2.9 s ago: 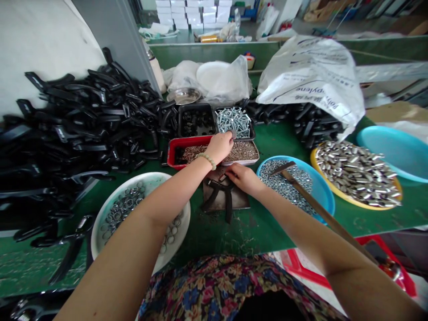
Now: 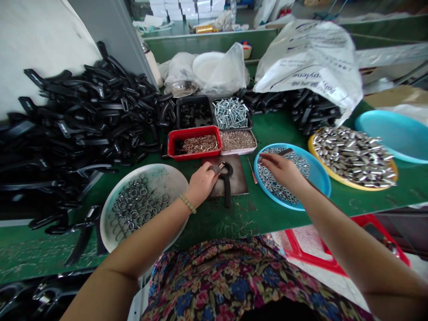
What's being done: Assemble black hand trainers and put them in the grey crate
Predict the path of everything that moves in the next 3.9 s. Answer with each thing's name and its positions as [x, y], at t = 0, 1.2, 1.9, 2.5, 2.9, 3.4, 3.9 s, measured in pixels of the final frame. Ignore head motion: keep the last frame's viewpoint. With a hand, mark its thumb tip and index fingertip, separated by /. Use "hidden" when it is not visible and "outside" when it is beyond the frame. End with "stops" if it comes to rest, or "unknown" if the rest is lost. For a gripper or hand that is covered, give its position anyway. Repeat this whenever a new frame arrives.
wooden-handled hammer: [288, 166] [246, 168] [252, 176] [265, 177] [262, 179] [259, 181] [253, 185]
left hand: [219, 174]/[215, 175] [216, 183]/[217, 180] [228, 137]/[226, 139] [235, 131]/[236, 133] [222, 175]/[222, 174] [222, 177]/[220, 177] [218, 186]/[216, 179]
right hand: [261, 161]/[257, 155] [251, 180]/[245, 164] [255, 188]/[250, 172] [266, 186]/[262, 174] [263, 188]/[259, 177] [260, 191]/[257, 179] [256, 196]/[251, 179]

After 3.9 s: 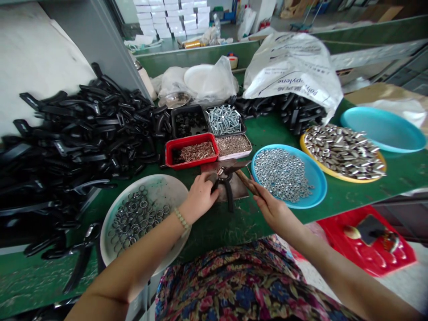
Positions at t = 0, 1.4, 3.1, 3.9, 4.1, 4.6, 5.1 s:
wooden-handled hammer: [253, 187] [295, 183] stops
black hand trainer: [223, 182] [228, 180] [61, 261] [74, 252] [69, 256] [78, 250] [78, 250]
silver bolt: hidden hidden hidden hidden hidden [224, 170] [229, 152]
left hand: [219, 191]/[216, 184] [199, 166]/[198, 163] [63, 270]/[59, 270] [79, 261]/[71, 262] [75, 264]/[71, 265] [197, 130]/[199, 126] [219, 144]/[220, 142]
right hand: [257, 198]/[251, 181] [237, 178]/[237, 179] unknown

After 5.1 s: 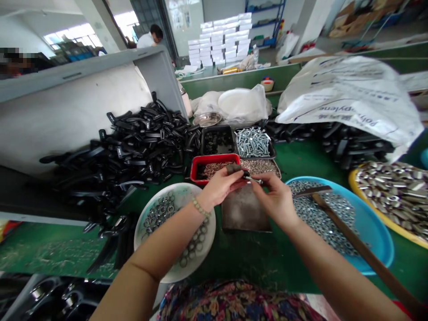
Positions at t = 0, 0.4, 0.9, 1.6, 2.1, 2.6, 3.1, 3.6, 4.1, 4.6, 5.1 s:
silver bolt: [254, 180] hidden hidden [242, 213] [237, 228] [360, 229] [305, 220] [267, 221] [269, 219] [269, 223] [258, 227]
small black knob: [243, 173] [235, 198] [240, 224] [246, 222] [298, 232] [369, 245] [311, 236] [273, 235] [279, 227] [283, 235] [275, 238]
left hand: [244, 170]/[245, 167] [245, 205]/[242, 189] [240, 228]/[243, 221] [199, 221]/[197, 223] [233, 224]/[230, 218] [306, 222]/[308, 229] [309, 213]/[307, 209] [271, 224]/[272, 218] [251, 218]/[263, 221] [254, 224]/[264, 225] [264, 241]/[278, 247]
right hand: [253, 183]/[253, 180] [242, 205]/[239, 196] [245, 214]/[247, 216] [246, 224]/[247, 219] [251, 246]/[237, 238] [368, 250]/[365, 238] [316, 244]/[309, 231] [283, 240]/[272, 231] [277, 232]/[273, 219] [281, 243]/[277, 228] [275, 237]/[272, 227]

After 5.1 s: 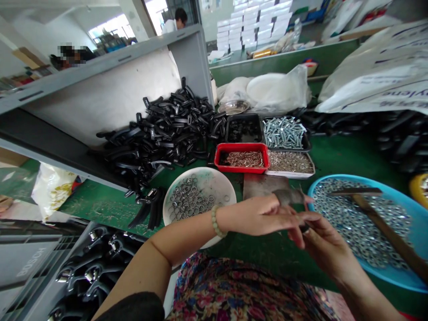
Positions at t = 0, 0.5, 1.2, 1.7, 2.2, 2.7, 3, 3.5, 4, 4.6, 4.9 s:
silver bolt: [288, 214] [275, 216] [289, 209] [289, 199] [281, 206] [284, 205] [280, 214] hidden hidden hidden hidden
small black knob: [304, 227] [282, 226] [301, 220] [297, 210] hidden hidden hidden hidden hidden hidden hidden
black trainer handle: hidden hidden hidden [199, 141] [273, 202] [273, 201] [270, 204] [283, 208] [280, 205] [269, 193] [270, 195]
left hand: [297, 224]/[313, 233] [280, 212]/[277, 211] [236, 163]/[243, 165] [211, 145]/[209, 138] [280, 181]/[283, 185] [288, 202]/[271, 189] [285, 214]/[272, 203] [292, 225]/[276, 201] [288, 216]/[276, 201] [270, 206]/[273, 189] [266, 204]/[274, 194]
right hand: [306, 226]/[301, 217] [293, 231]/[282, 222] [307, 223]/[301, 216] [300, 215]/[296, 207] [301, 230]/[281, 215] [299, 227]/[284, 212] [294, 234]/[280, 225] [301, 224]/[287, 209] [298, 222]/[285, 200] [267, 170]/[265, 170] [253, 162]/[252, 162]

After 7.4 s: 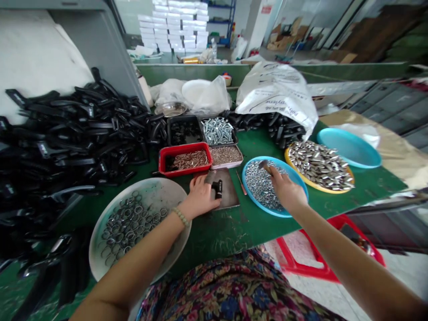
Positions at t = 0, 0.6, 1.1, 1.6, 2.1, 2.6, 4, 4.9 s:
wooden-handled hammer: [276, 178] [294, 198] stops
black trainer handle: [216, 188] [230, 200] [224, 197] [210, 180] [207, 187] [205, 187] [215, 185] [219, 202]
shiny metal spring: hidden hidden hidden [344, 167] [241, 179] [223, 182] [212, 168] [218, 174]
black trainer handle: hidden hidden hidden hidden hidden hidden [261, 145] [249, 172]
left hand: [217, 198]/[213, 176] [269, 279]/[257, 284] [226, 207]/[225, 190] [206, 167]/[212, 169] [218, 187]/[202, 170] [215, 182]/[205, 173] [214, 171]/[211, 174] [223, 179]/[221, 178]
right hand: [268, 179]/[267, 169] [239, 239]/[236, 236] [319, 181]/[308, 170] [326, 164]/[329, 163] [243, 181]/[240, 176] [224, 183]/[222, 179] [256, 146]/[255, 143] [255, 159]/[244, 169]

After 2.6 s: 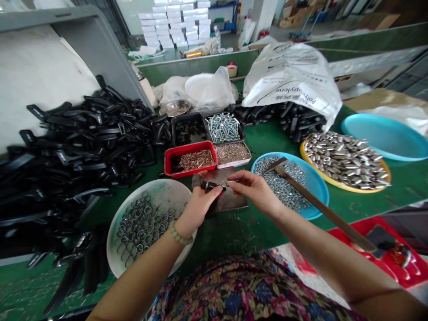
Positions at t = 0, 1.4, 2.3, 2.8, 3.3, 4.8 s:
black trainer handle: [210, 189] [219, 187] [224, 205] [215, 214] [219, 210] [217, 196]
shiny metal spring: [229, 184] [217, 170] [223, 176] [226, 183] hidden [234, 188]
black trainer handle: hidden [273, 140] [257, 174] [261, 216] [240, 213] [221, 183]
left hand: [220, 184]/[210, 174] [218, 173]/[216, 176] [228, 182]/[226, 179] [227, 190]/[222, 191] [221, 190]/[220, 192] [212, 168]/[215, 165]
right hand: [229, 185]/[228, 181] [268, 141]/[267, 138] [262, 160]/[251, 170] [232, 175]/[237, 189] [224, 174]/[223, 188] [239, 182]/[239, 185]

